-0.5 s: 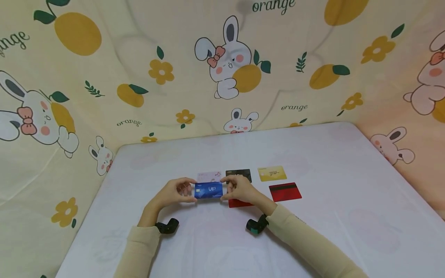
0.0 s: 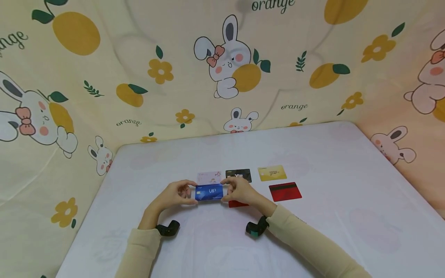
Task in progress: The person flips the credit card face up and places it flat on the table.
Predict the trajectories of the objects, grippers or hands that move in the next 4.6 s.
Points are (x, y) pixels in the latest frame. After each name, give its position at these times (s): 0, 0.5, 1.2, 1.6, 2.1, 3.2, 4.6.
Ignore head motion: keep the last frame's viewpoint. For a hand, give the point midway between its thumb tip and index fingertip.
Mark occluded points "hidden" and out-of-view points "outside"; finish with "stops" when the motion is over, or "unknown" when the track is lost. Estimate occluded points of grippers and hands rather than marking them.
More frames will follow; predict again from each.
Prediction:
left hand: (202, 194) (201, 197) (200, 199) (201, 200) (201, 199) (227, 190) (233, 197)
right hand: (225, 192) (224, 196) (223, 198) (224, 198) (224, 197) (248, 184) (255, 195)

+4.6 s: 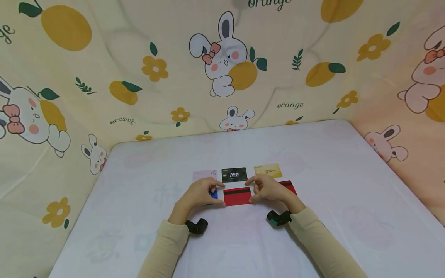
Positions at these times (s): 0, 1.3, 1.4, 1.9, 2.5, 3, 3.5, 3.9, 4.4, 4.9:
white and pink card with red back: (237, 196) (238, 196) (237, 196) (237, 191) (236, 188) stops
left hand: (229, 196) (233, 198) (232, 198) (232, 192) (230, 191) (231, 192) (233, 193) (234, 191) (236, 188) (242, 185)
right hand: (251, 193) (252, 196) (252, 196) (250, 191) (250, 188) (251, 184) (249, 181) (248, 180) (247, 182) (245, 184)

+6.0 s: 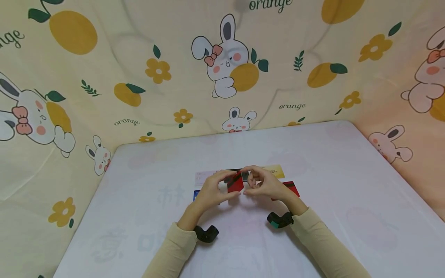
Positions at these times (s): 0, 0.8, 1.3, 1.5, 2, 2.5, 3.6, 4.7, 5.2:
left hand: (243, 184) (239, 179) (240, 178) (240, 178) (240, 178) (238, 176) (236, 177) (233, 177) (231, 179)

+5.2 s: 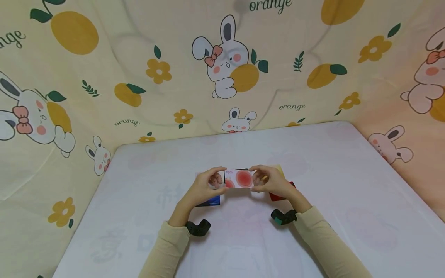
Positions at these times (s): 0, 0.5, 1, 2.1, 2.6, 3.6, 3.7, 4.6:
white and pink card with red back: (238, 178) (239, 179) (239, 181) (240, 188) (239, 190) (239, 192) stops
left hand: (231, 179) (231, 181) (231, 183) (232, 190) (232, 193) stops
right hand: (254, 181) (255, 180) (255, 181) (256, 188) (255, 190) stops

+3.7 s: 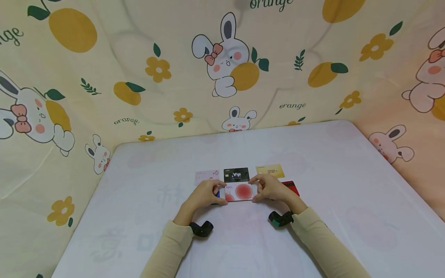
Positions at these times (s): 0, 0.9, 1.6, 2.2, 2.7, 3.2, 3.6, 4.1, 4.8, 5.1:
left hand: (231, 194) (230, 195) (232, 195) (250, 192) (265, 191) (274, 190) stops
right hand: (255, 192) (254, 193) (254, 192) (263, 188) (278, 185) (289, 186) (295, 188) stops

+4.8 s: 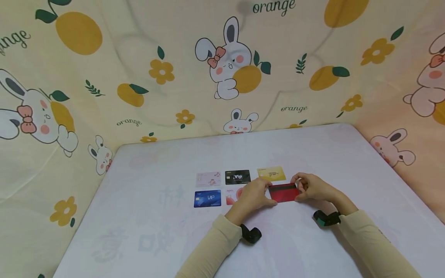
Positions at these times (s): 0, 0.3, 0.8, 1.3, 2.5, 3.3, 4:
red card with black stripe: (284, 192) (283, 192) (281, 187) (279, 184) (278, 182) (278, 180) (276, 179)
left hand: (278, 195) (278, 193) (274, 189) (273, 187) (271, 187) (271, 186) (274, 181)
right hand: (298, 192) (296, 191) (295, 188) (294, 184) (293, 181) (291, 177) (289, 178)

